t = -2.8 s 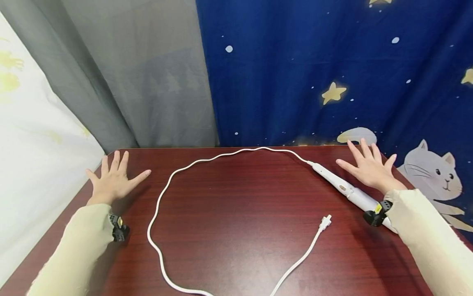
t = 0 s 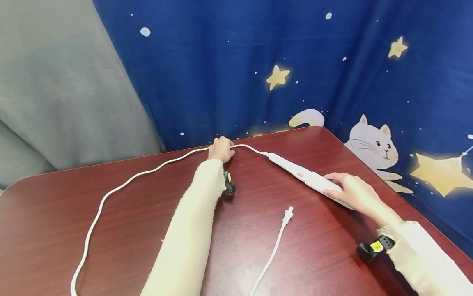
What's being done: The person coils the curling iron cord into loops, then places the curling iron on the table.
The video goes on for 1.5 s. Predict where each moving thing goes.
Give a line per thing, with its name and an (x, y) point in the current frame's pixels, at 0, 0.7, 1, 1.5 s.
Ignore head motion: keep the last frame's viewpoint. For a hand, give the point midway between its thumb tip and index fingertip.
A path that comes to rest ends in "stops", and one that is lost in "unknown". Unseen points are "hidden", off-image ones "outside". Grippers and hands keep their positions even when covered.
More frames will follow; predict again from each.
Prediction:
white curling iron with cord: (308, 178) (308, 178) (307, 173) (299, 157)

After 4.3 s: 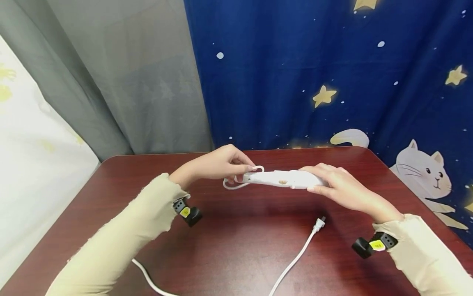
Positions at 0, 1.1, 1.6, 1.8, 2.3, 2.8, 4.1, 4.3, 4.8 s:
white curling iron with cord: (285, 178) (281, 177) (279, 198) (277, 204) (276, 197) (286, 172) (279, 186) (277, 192) (276, 211)
left hand: (249, 172) (242, 194) (238, 192) (238, 191) (240, 184) (246, 173) (242, 191) (240, 194) (236, 193)
right hand: (300, 181) (301, 179) (298, 197) (295, 202) (293, 199) (303, 180) (301, 190) (300, 194) (298, 209)

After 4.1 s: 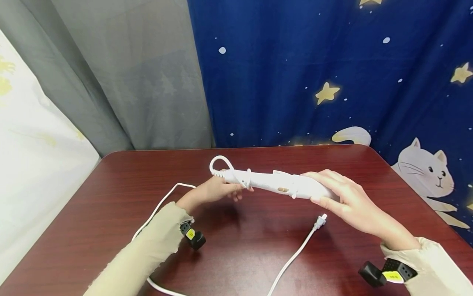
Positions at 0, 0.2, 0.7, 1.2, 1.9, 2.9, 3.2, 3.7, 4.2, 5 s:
white curling iron with cord: (282, 183) (279, 190) (278, 209) (279, 215) (283, 200) (303, 150) (302, 148) (293, 156) (284, 184) (279, 217)
left hand: (244, 189) (242, 191) (238, 190) (238, 182) (243, 188) (244, 179) (246, 190) (251, 188) (229, 181) (226, 165)
right hand: (303, 188) (303, 192) (300, 207) (297, 214) (303, 200) (322, 164) (323, 162) (316, 170) (309, 189) (302, 213)

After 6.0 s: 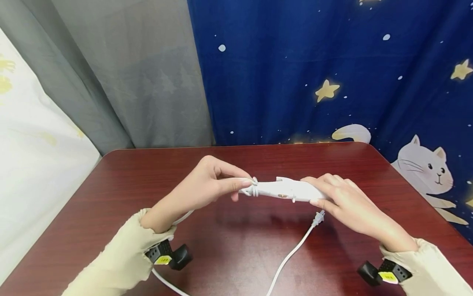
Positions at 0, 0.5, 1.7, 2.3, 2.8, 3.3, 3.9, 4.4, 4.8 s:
white curling iron with cord: (283, 189) (282, 179) (290, 159) (305, 140) (302, 147) (282, 179) (273, 205) (274, 222) (275, 218)
left hand: (248, 185) (253, 191) (247, 206) (236, 190) (231, 189) (219, 171) (224, 157) (228, 154) (237, 158)
right hand: (303, 192) (303, 184) (312, 169) (328, 157) (325, 160) (308, 183) (299, 203) (296, 217) (294, 216)

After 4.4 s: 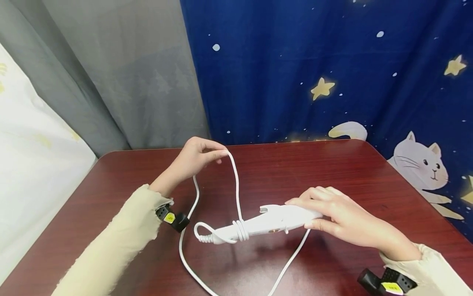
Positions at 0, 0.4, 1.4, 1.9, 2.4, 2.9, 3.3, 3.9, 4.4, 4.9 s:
white curling iron with cord: (270, 221) (270, 217) (277, 178) (291, 152) (287, 158) (281, 168) (275, 181) (269, 208) (267, 225) (269, 211)
left hand: (223, 153) (231, 158) (241, 185) (242, 193) (238, 187) (243, 186) (233, 183) (233, 177) (227, 171) (233, 188)
right hand: (292, 216) (290, 214) (297, 185) (314, 166) (310, 170) (306, 180) (303, 188) (294, 207) (288, 219) (290, 209)

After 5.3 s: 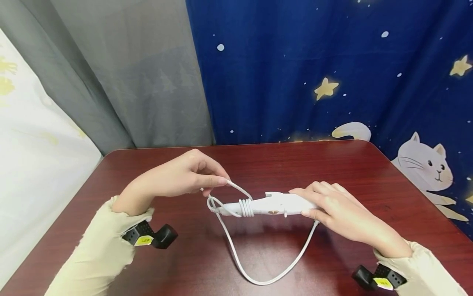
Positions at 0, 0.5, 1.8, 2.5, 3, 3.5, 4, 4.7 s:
white curling iron with cord: (272, 205) (269, 203) (290, 154) (294, 149) (288, 165) (275, 198) (271, 221) (277, 217)
left hand: (223, 185) (231, 186) (239, 191) (246, 207) (235, 195) (230, 183) (226, 171) (225, 174)
right hand: (292, 203) (290, 201) (312, 164) (317, 161) (314, 174) (303, 198) (295, 215) (297, 212)

